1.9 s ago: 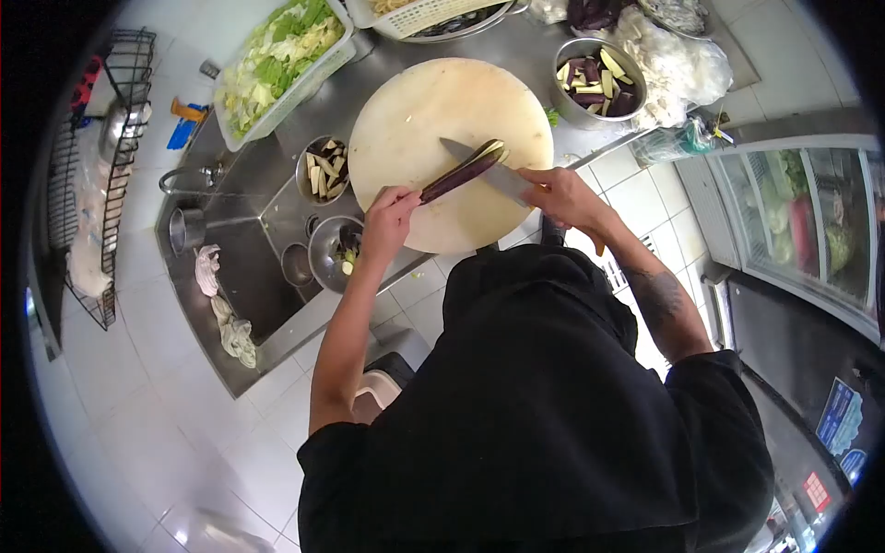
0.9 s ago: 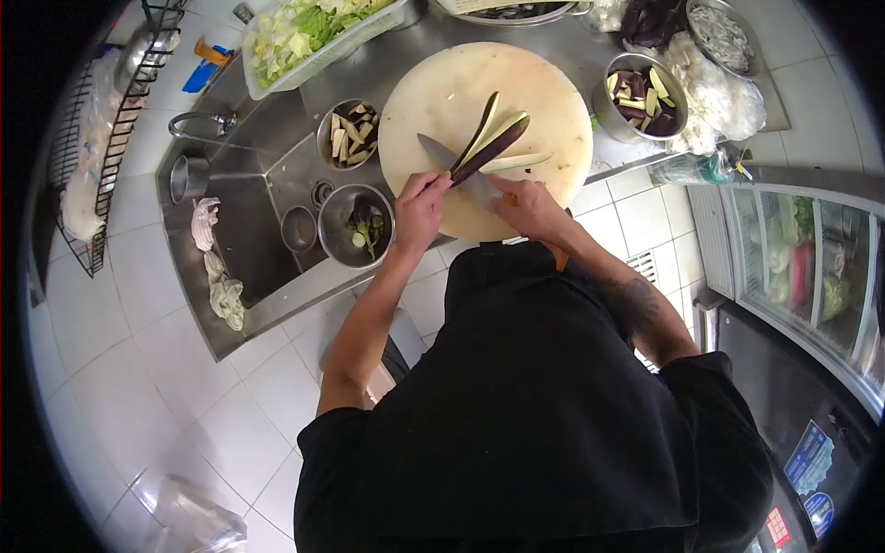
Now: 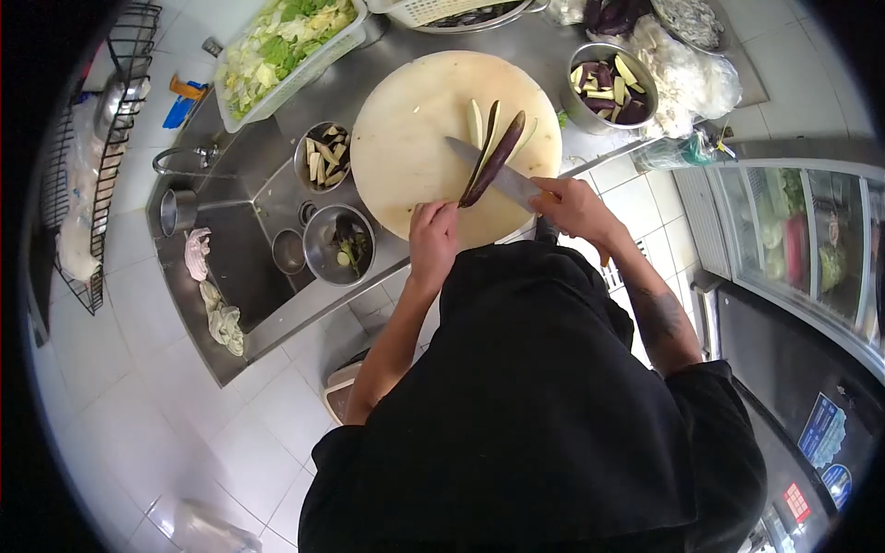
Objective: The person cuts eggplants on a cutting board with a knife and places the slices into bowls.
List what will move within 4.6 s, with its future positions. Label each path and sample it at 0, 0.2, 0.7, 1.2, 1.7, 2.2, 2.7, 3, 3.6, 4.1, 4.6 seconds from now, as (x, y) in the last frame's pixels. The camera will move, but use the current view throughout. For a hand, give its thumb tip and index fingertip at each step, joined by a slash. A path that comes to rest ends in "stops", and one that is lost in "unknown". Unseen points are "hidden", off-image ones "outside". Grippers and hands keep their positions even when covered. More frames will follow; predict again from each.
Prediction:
kitchen knife with orange handle: (514, 185) (561, 159) (545, 144) (492, 163) (469, 184) (458, 181) (454, 228) (465, 224) (562, 164) (594, 172) (623, 169)
purple eggplant: (491, 160) (480, 157) (446, 155) (447, 153) (440, 167) (436, 169) (435, 168) (441, 155) (453, 137) (468, 119) (462, 123)
left hand: (453, 215)/(455, 204) (427, 216)/(424, 203) (446, 181)/(431, 157) (453, 170)/(448, 148) (435, 198)/(430, 174) (422, 221)/(413, 203) (419, 222)/(414, 211) (408, 229)/(400, 217) (445, 187)/(413, 149) (477, 145)/(459, 94) (463, 130)/(463, 119)
right hand: (536, 204)/(535, 186) (579, 191)/(571, 175) (577, 189)/(576, 149) (545, 204)/(512, 162) (530, 225)/(493, 182) (515, 222)/(484, 181) (511, 262)/(474, 222) (505, 248)/(478, 210) (578, 210)/(581, 168) (609, 220)/(613, 178) (631, 218)/(637, 179)

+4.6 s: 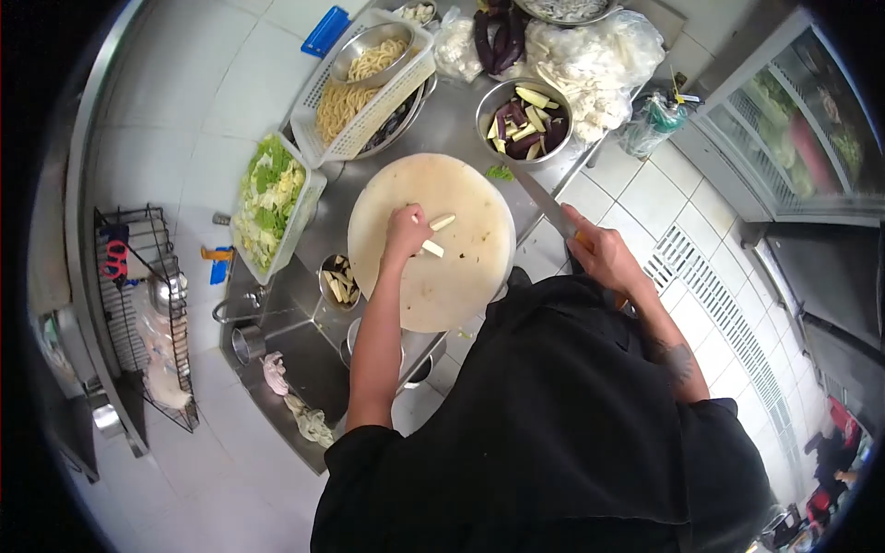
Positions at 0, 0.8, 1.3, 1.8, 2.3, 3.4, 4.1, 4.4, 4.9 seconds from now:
kitchen knife with orange handle: (548, 205) (630, 195) (609, 192) (623, 212) (680, 240) (533, 209) (536, 251) (517, 260) (517, 246)
purple eggplant: (483, 39) (483, 39) (483, 39) (483, 39) (483, 28) (447, 277) (446, 277) (445, 278) (462, 266)
handful of eggplant pieces: (437, 235) (437, 235) (441, 235) (438, 197) hidden hidden hidden hidden hidden
left hand: (424, 227)/(417, 220) (440, 168)/(418, 156) (446, 241)/(446, 230) (439, 204)/(436, 192) (489, 46)/(477, 39) (440, 284)/(446, 291) (455, 279)/(451, 272) (455, 280)/(452, 274) (442, 295)/(437, 282)
right hand: (576, 246)/(567, 206) (637, 231)/(642, 198) (620, 224)/(621, 194) (632, 244)/(636, 213) (679, 267)/(688, 246) (579, 218)/(555, 193) (568, 259)/(549, 237) (545, 267)/(528, 246) (542, 252)/(532, 237)

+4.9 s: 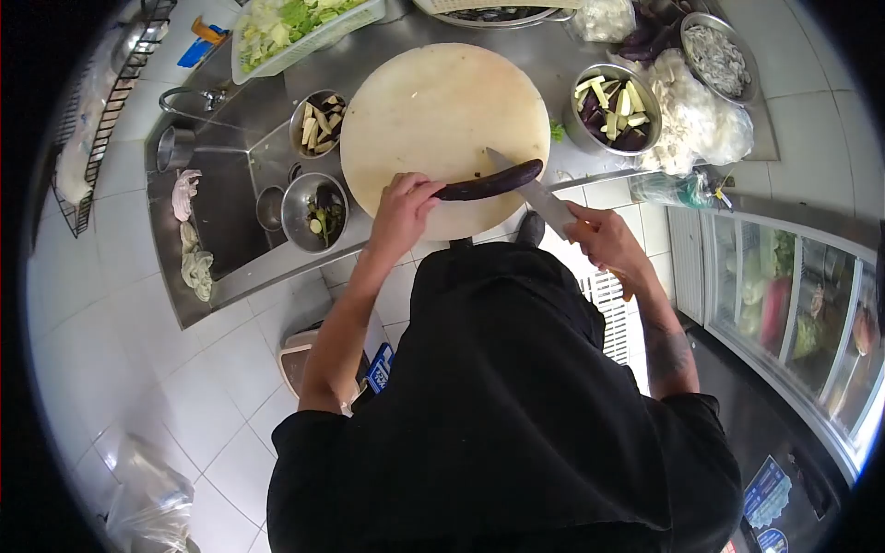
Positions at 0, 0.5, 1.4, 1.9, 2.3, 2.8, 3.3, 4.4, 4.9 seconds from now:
kitchen knife with orange handle: (548, 206) (500, 200) (445, 213) (592, 227) (600, 207) (604, 202) (604, 191) (585, 193) (533, 192)
purple eggplant: (481, 187) (479, 183) (464, 179) (474, 175) (516, 179) (519, 173) stops
left hand: (438, 202)/(443, 186) (432, 207)/(439, 195) (417, 217)/(420, 209) (457, 172)/(451, 158) (517, 189)/(523, 170) (513, 186)/(525, 172) stops
right hand: (571, 228)/(563, 207) (521, 218)/(517, 197) (459, 224)/(457, 207) (615, 256)/(609, 237) (614, 239)/(616, 205) (627, 234)/(620, 197) (627, 218)/(617, 184) (614, 219)/(598, 189) (553, 213)/(543, 185)

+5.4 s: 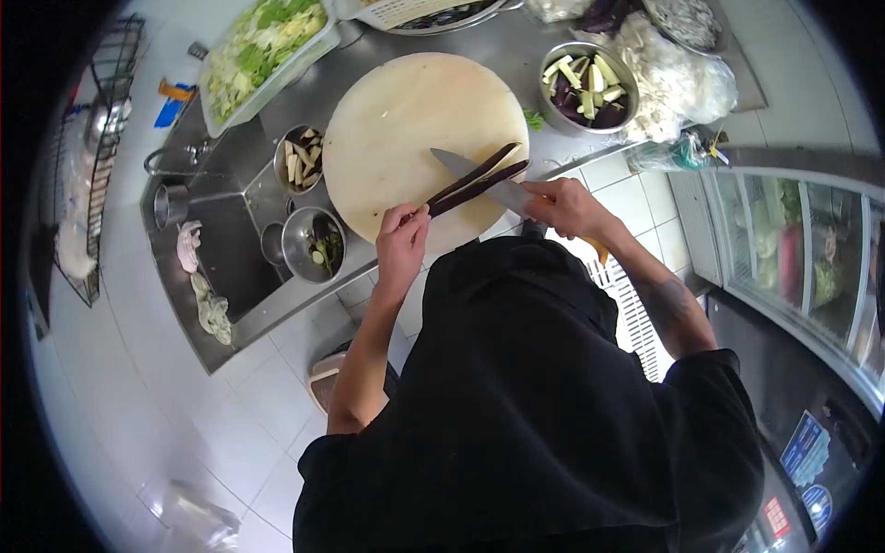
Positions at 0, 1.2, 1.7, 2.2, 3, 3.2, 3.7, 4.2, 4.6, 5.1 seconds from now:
kitchen knife with orange handle: (506, 192) (437, 224) (585, 223) (486, 169) (466, 143) (448, 187) (440, 195) (453, 174) (424, 212) (414, 211)
purple eggplant: (472, 184) (454, 181) (465, 170) (422, 153) (413, 178) (413, 180) (417, 172) (435, 140) stops
left hand: (426, 220)/(427, 206) (415, 232)/(414, 217) (466, 198)/(451, 165) (429, 175)/(413, 152) (407, 199)/(395, 176) (408, 205)/(400, 183) (412, 204)/(405, 181) (371, 203)/(357, 183) (393, 221)/(377, 201) (393, 220)/(383, 200)
right hand: (531, 210)/(521, 193) (455, 238)/(449, 219) (615, 246)/(605, 226) (520, 207)/(500, 162) (508, 182)/(485, 143) (508, 224)/(471, 182) (489, 228)/(462, 191) (487, 218)/(475, 171) (474, 247)/(447, 209) (464, 240)/(432, 207)

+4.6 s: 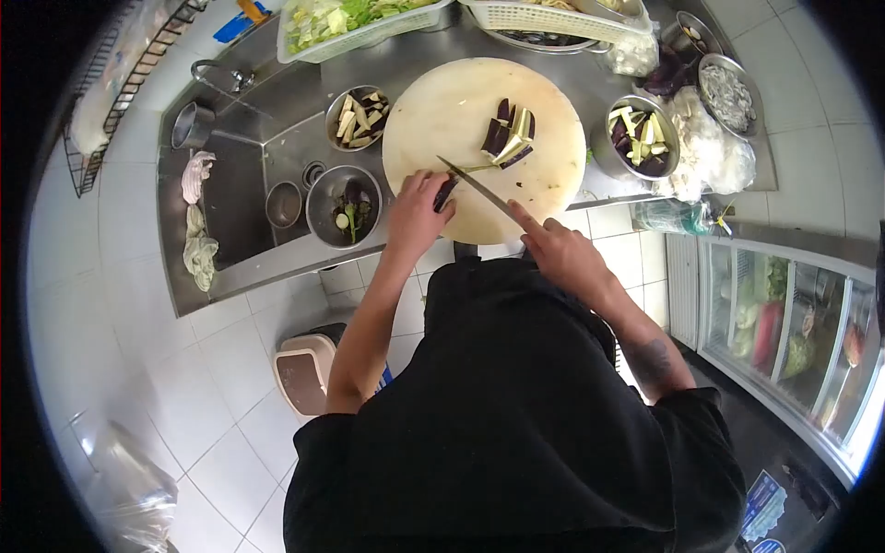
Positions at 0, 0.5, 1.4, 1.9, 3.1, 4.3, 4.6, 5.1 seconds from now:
kitchen knife with orange handle: (494, 198) (474, 197) (601, 192) (615, 192) (690, 262) (699, 258) (700, 261) (711, 242)
handful of eggplant pieces: hidden hidden hidden hidden (518, 124) (518, 124) (558, 109) (629, 132)
left hand: (449, 201)/(440, 177) (447, 200)/(445, 178) (391, 176)/(374, 155) (517, 155)/(499, 124) (538, 99)/(519, 68) (630, 99)/(623, 94) (559, 122)/(562, 113) (626, 159)/(631, 145)
right hand: (531, 243)/(517, 201) (513, 237)/(494, 198) (606, 249)/(617, 217) (617, 242)/(629, 209) (673, 290)/(692, 275) (685, 286)/(700, 273) (687, 287)/(702, 274) (700, 273)/(713, 259)

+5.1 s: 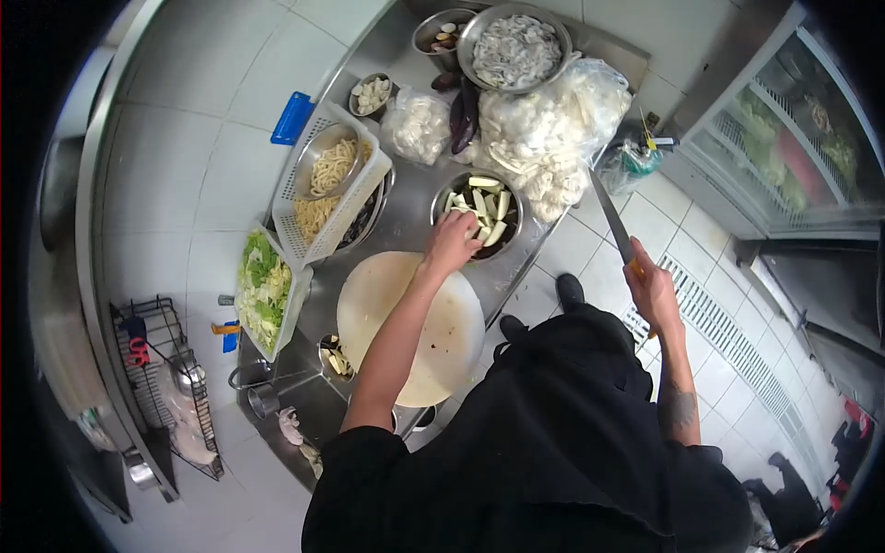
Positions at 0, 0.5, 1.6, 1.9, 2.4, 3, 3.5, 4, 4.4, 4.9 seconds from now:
kitchen knife with orange handle: (617, 228) (649, 248) (470, 329) (461, 345) (445, 348) (435, 374) (444, 358) (434, 377) (428, 383) (502, 340)
purple eggplant: (465, 116) (463, 115) (412, 353) (409, 355) (407, 358) (416, 363) (424, 350) stops
left hand: (482, 247)/(474, 232) (470, 140)/(456, 131) (425, 348)/(416, 335) (416, 356)/(408, 348) (413, 358)/(410, 349) (421, 363)/(421, 353) (416, 391)/(412, 381) (416, 391)/(412, 384) (419, 393)/(411, 384) (433, 352)/(418, 339)
right hand: (628, 273)/(634, 241) (652, 283)/(661, 253) (503, 346)/(489, 318) (487, 356)/(474, 333) (468, 354)/(456, 335) (456, 379)/(441, 362) (464, 364)/(453, 347) (453, 382)/(444, 364) (444, 390)/(433, 372) (529, 355)/(516, 332)

